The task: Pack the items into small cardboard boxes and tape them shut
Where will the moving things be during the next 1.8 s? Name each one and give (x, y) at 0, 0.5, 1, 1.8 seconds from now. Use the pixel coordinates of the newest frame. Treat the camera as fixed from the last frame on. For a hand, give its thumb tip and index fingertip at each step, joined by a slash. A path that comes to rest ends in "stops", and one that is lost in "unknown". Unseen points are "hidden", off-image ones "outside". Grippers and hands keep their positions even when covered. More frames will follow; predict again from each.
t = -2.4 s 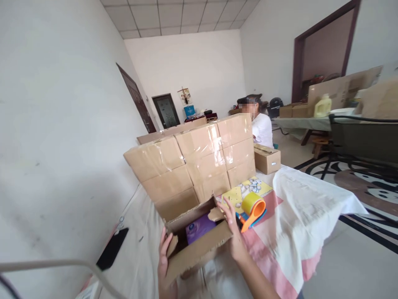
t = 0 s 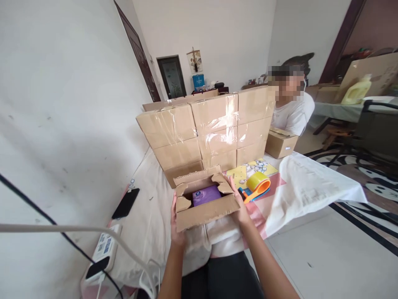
left hand: (179, 215)/(174, 198) (179, 209)/(176, 200) (177, 208)/(178, 198) (193, 197)/(192, 189)

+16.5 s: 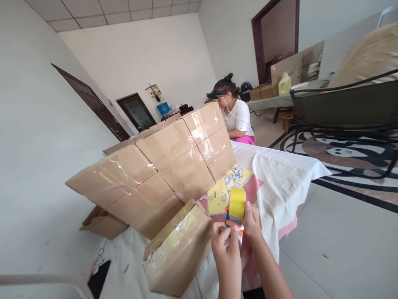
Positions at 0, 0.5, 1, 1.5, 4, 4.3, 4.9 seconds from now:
orange and blue tape dispenser with yellow roll: (236, 212) (242, 213) (247, 216) (253, 213) (249, 228) (240, 234) (238, 236)
strip of clear tape: hidden (241, 253) (244, 255) (248, 255) (242, 274) (244, 280) (241, 278)
left hand: (232, 226)/(237, 238) (237, 257)/(244, 273) (242, 258)/(246, 274) (249, 261)/(252, 273) (231, 274)/(232, 272) (239, 273)/(237, 280) (232, 271)/(235, 285)
right hand: (244, 201)/(242, 217) (251, 194)/(244, 207) (247, 199)/(244, 209) (256, 199)/(252, 210) (250, 200)/(246, 210) (240, 204)/(238, 216) (237, 203)/(232, 213)

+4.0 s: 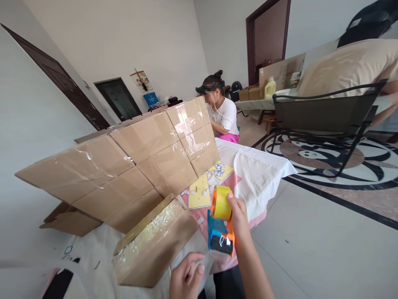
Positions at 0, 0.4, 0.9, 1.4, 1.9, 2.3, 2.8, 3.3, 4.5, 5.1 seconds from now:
orange and blue tape dispenser with yellow roll: (221, 218) (212, 226) (210, 228) (208, 229) (209, 226) (210, 225) (206, 229) (206, 227) (214, 219) (227, 185)
strip of clear tape: (211, 260) (211, 265) (210, 263) (207, 264) (209, 261) (210, 260) (205, 265) (205, 263) (200, 259) (191, 266)
left hand: (201, 261)/(205, 259) (208, 259)/(206, 266) (203, 258)/(205, 270) (201, 258)/(202, 272) (204, 254)/(206, 268) (207, 255)/(204, 270) (206, 261)/(201, 272) (206, 265)/(199, 272) (197, 250)/(196, 256) (187, 260)/(180, 247)
right hand: (224, 194)/(221, 203) (215, 197)/(213, 209) (213, 197)/(208, 206) (211, 196)/(206, 207) (212, 195)/(205, 205) (210, 195)/(202, 205) (205, 197)/(197, 209) (206, 196)/(199, 208) (217, 192)/(214, 204) (229, 188)/(229, 188)

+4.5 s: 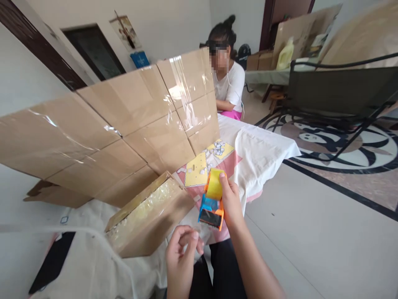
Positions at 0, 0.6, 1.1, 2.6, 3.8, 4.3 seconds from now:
orange and blue tape dispenser with yellow roll: (213, 199) (228, 165) stops
strip of clear tape: (199, 238) (190, 250) (151, 286) (124, 226) (171, 197) (165, 199)
left hand: (195, 230)/(194, 235) (186, 246)/(178, 230) (138, 271)/(135, 249) (112, 215)/(111, 212) (144, 237)/(140, 232) (143, 237)/(138, 234)
right hand: (220, 173)/(215, 185) (233, 170)/(233, 170) outside (130, 235)/(135, 247) (200, 164)/(199, 166) (193, 169)/(190, 170)

